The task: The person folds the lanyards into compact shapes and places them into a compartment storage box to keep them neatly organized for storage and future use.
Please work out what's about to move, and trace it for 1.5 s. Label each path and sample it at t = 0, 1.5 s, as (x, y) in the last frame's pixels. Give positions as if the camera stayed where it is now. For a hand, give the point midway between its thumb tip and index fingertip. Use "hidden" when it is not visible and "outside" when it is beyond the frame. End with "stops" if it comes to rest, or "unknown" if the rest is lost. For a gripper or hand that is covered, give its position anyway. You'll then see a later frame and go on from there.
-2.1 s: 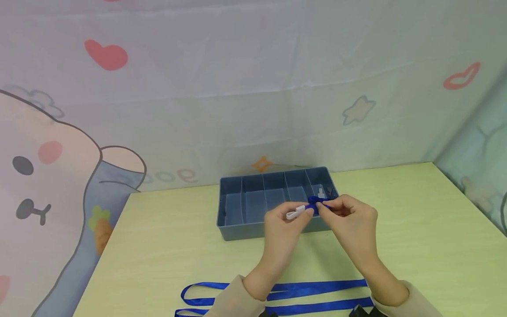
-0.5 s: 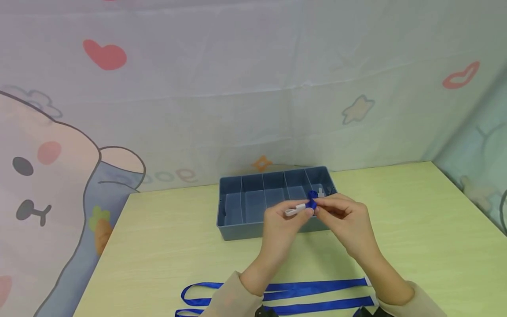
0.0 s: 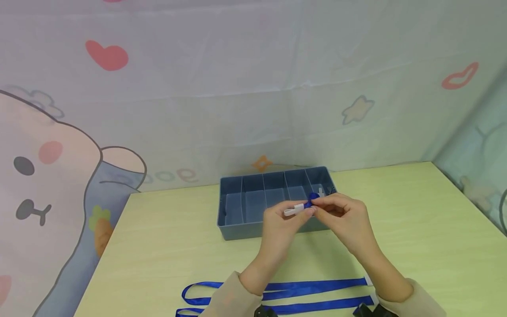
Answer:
left hand: (307, 204) (296, 207)

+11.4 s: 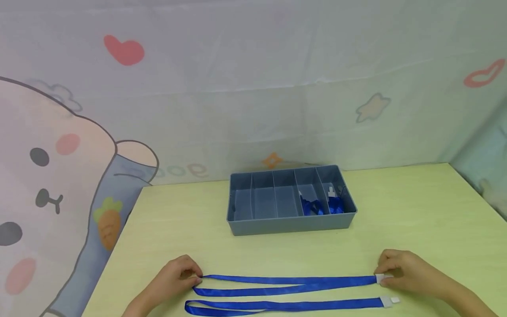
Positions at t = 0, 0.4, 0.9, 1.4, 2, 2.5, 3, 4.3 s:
blue lanyard with white clip: (292, 284) (290, 274) (290, 267) (289, 261) (286, 255) (288, 249) (291, 241) (303, 212)
left hand: (205, 270) (203, 263) (204, 256) (199, 248) (195, 242) (194, 238) (196, 236) (202, 214)
right hand: (368, 272) (368, 265) (371, 257) (372, 253) (370, 249) (375, 241) (382, 230) (400, 196)

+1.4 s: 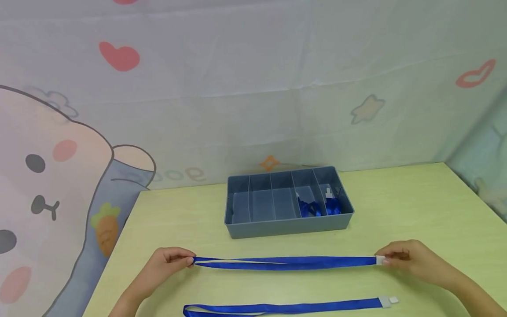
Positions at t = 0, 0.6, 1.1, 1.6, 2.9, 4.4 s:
blue lanyard with white clip: (288, 262) (285, 257) (286, 251) (289, 243) (301, 214) (308, 215)
left hand: (197, 252) (193, 246) (192, 242) (194, 239) (200, 217) (227, 202)
right hand: (370, 253) (368, 249) (372, 241) (379, 230) (396, 196) (381, 179)

